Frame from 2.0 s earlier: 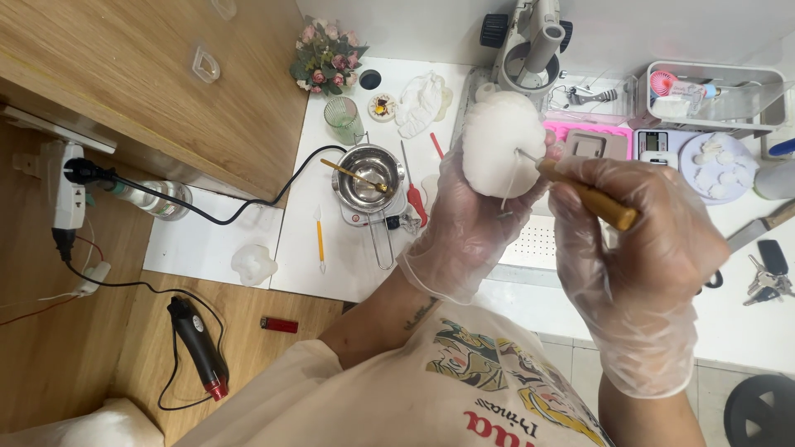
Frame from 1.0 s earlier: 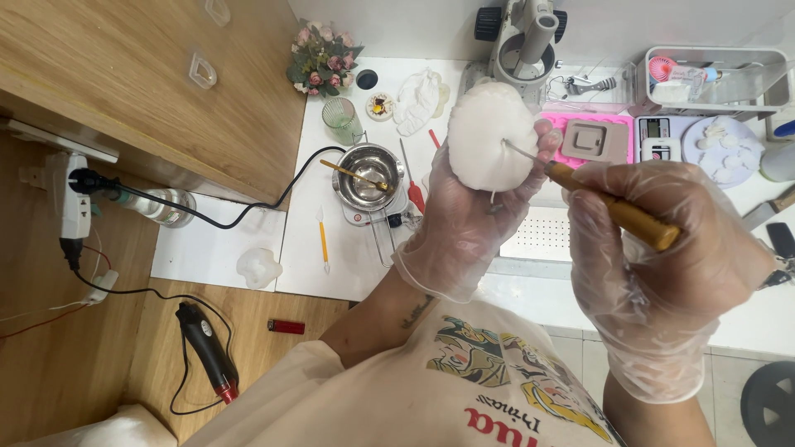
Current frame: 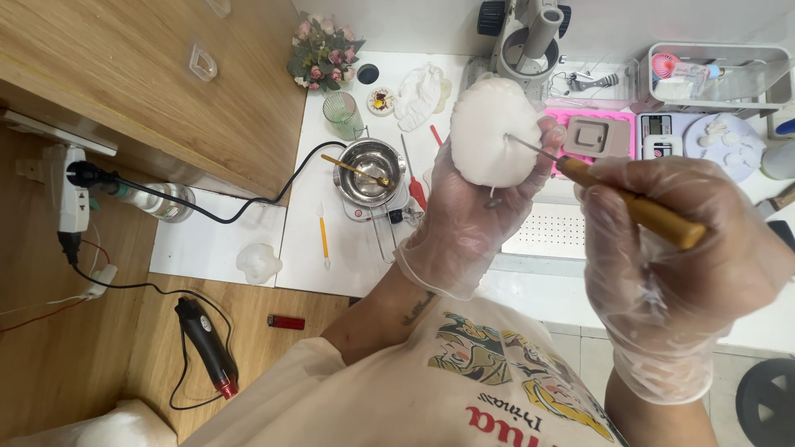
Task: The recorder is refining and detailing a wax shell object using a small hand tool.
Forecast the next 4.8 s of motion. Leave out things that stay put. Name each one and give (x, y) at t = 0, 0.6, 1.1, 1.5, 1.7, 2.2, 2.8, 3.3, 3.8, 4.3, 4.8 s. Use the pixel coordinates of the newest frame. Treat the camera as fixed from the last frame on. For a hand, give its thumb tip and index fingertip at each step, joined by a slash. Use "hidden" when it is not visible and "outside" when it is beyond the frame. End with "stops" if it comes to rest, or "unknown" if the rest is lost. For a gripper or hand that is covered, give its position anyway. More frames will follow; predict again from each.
wooden-handled awl: (606, 189) (589, 200) (582, 196) (578, 204) (576, 204) (579, 202) (580, 203) (591, 197) (602, 203) (601, 218) (590, 213)
left hand: (470, 110)/(521, 99) (468, 104)/(547, 121) (467, 109)/(534, 105) (470, 107)/(555, 117) (470, 109)/(555, 117) (469, 113)/(536, 101) (477, 108)/(560, 120) (474, 116)/(530, 103) (471, 113)/(535, 103) (469, 113)/(529, 104) (471, 115)/(536, 108)
right hand: (603, 184)/(628, 190) (576, 188)/(605, 198) (567, 190)/(603, 200) (563, 195)/(587, 201) (560, 198)/(586, 200) (566, 198)/(592, 208) (569, 197)/(586, 200) (587, 194)/(610, 207) (595, 203)/(619, 214) (591, 206)/(599, 212) (588, 205)/(598, 207)

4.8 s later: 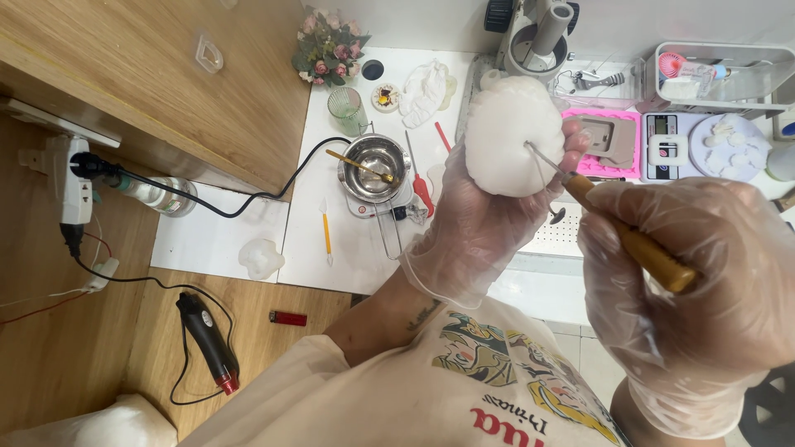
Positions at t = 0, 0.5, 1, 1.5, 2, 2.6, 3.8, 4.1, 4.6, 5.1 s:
white molded wax candle: (514, 137) (518, 136) (523, 138) (519, 132) (517, 132) (518, 134) (522, 145) (518, 137) (527, 148) (531, 141)
wooden-handled awl: (609, 217) (602, 215) (600, 202) (632, 221) (623, 212) (620, 215) (621, 213) (641, 214) (628, 210) (754, 189)
left hand: (481, 114)/(548, 109) (491, 112)/(570, 119) (500, 119)/(551, 117) (493, 106)/(551, 101) (491, 107)/(550, 94) (489, 110)/(548, 102) (491, 121)/(555, 120) (491, 114)/(549, 107) (498, 123)/(562, 124) (488, 116)/(550, 101)
right hand: (607, 209)/(617, 211) (586, 203)/(597, 208) (582, 195)/(608, 203) (620, 213)/(620, 217) (613, 214)/(637, 226) (614, 215)/(633, 220) (616, 210)/(636, 222) (625, 209)/(639, 217) (616, 208)/(653, 227) (738, 212)/(707, 212)

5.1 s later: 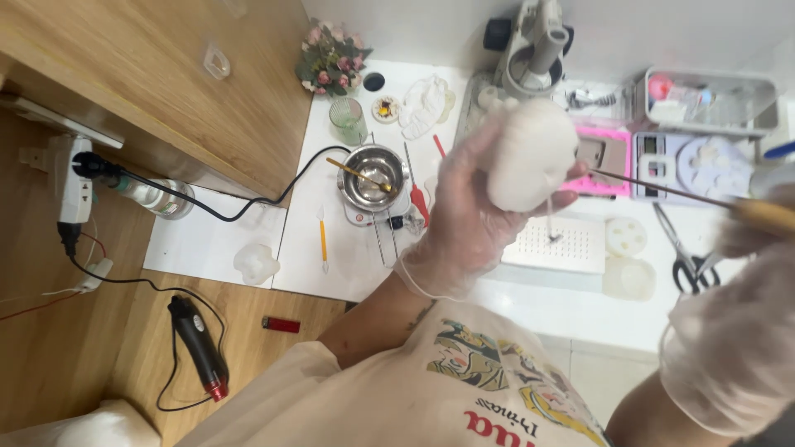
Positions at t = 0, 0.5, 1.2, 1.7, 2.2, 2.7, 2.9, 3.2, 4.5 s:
white molded wax candle: (532, 155) (591, 144) (601, 132) (609, 138) (606, 135) (602, 145) (609, 143) (609, 148) (594, 147)
wooden-handled awl: (739, 209) outside (762, 169) (769, 197) (781, 171) (773, 172) (764, 199) (769, 190) (754, 253)
left hand: (491, 129)/(550, 119) (612, 180)/(589, 70) (626, 169)/(618, 59) (614, 174)/(640, 56) (607, 170)/(638, 56) (589, 171)/(630, 68) (602, 180)/(639, 64) (609, 184)/(640, 71) (607, 174)/(609, 76)
right hand: (724, 230)/(696, 229) outside (774, 178)/(771, 159) (775, 181)/(774, 175) (788, 158)/(752, 175) (776, 136)/(756, 155) (767, 166)/(739, 190) (771, 141)/(731, 167) (730, 230)/(702, 234)

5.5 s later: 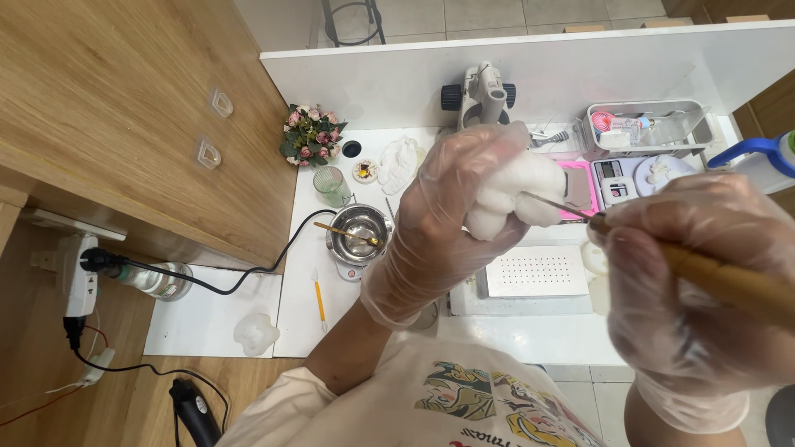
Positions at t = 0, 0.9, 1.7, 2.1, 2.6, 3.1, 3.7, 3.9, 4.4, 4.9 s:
wooden-handled awl: (646, 246) (649, 192) (569, 314) (637, 238) (635, 233) (628, 220) (618, 291) (630, 241) (637, 215) (633, 208)
left hand: (537, 212)/(512, 146) (539, 214)/(511, 152) (524, 201)/(496, 138) (530, 207)/(505, 145) (530, 211)/(510, 143) (532, 217)/(521, 142) (531, 214)/(513, 140) (533, 216)/(515, 140) (540, 220)/(508, 150) (531, 211)/(513, 145)
right hand: (628, 214)/(617, 223) (685, 192)/(675, 204) (554, 294)/(569, 303) (633, 234)/(622, 232) (623, 231)/(616, 226) (636, 226)/(624, 223) (587, 276)/(590, 272) (633, 243)/(611, 236) (675, 214)/(648, 218) (637, 215)/(622, 215)

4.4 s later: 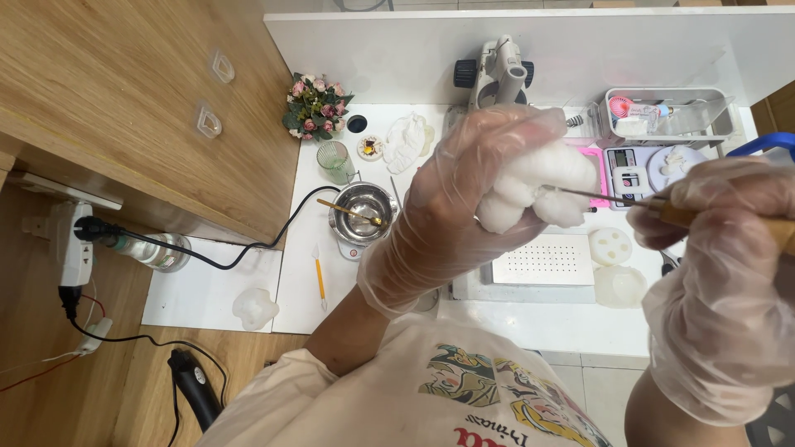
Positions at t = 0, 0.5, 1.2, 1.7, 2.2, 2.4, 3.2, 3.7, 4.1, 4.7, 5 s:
white molded wax candle: (542, 184) (542, 179) (539, 180) (539, 184) (539, 181) (530, 177) (531, 190) (533, 189) (529, 184) (511, 221) (512, 222)
wooden-handled awl: (673, 211) (672, 203) (676, 198) (683, 205) (644, 281) (592, 314) (667, 199) (722, 200) (674, 205) (606, 213) (590, 217)
left hand: (564, 211)/(542, 133) (554, 202)/(547, 128) (578, 212)/(545, 130) (569, 218)/(544, 130) (556, 207)/(528, 135) (552, 202)/(528, 127) (576, 226)/(544, 139) (563, 217)/(539, 136) (556, 217)/(543, 150) (525, 266)/(549, 174) (524, 258)/(546, 173)
right hand: (718, 212)/(683, 215) (679, 211)/(656, 210) (652, 161)/(628, 172) (729, 178)/(688, 193) (619, 264)/(620, 264) (561, 299)/(579, 297) (694, 202)/(666, 198) (763, 168)/(763, 158) unknown

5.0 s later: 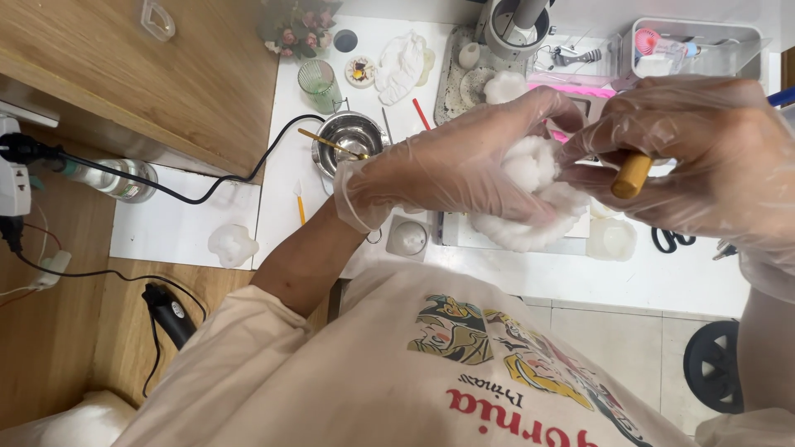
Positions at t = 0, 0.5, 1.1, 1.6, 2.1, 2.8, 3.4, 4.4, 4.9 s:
white molded wax candle: (537, 176) (540, 185) (541, 195) (538, 196) (537, 194) (555, 179) (501, 165) (530, 156) (596, 155)
wooden-handled awl: (632, 174) (641, 171) (714, 101) (648, 181) (640, 177) (747, 147) (730, 126) hidden hidden
left hand: (548, 219)/(584, 118) (554, 232)/(586, 131) (545, 242)/(583, 197) (543, 244)/(575, 175) (557, 237)/(563, 161) (571, 224)/(589, 131) (505, 159)/(507, 121) (497, 136)/(548, 135) (563, 134)/(613, 119)
right hand: (574, 169)/(597, 142) (585, 172)/(600, 158) (632, 140)/(642, 116) (581, 198)/(583, 172) (590, 205)/(569, 181) (655, 168)/(657, 115) (727, 134)/(707, 117) (560, 196)/(561, 195) (618, 185)/(628, 108)

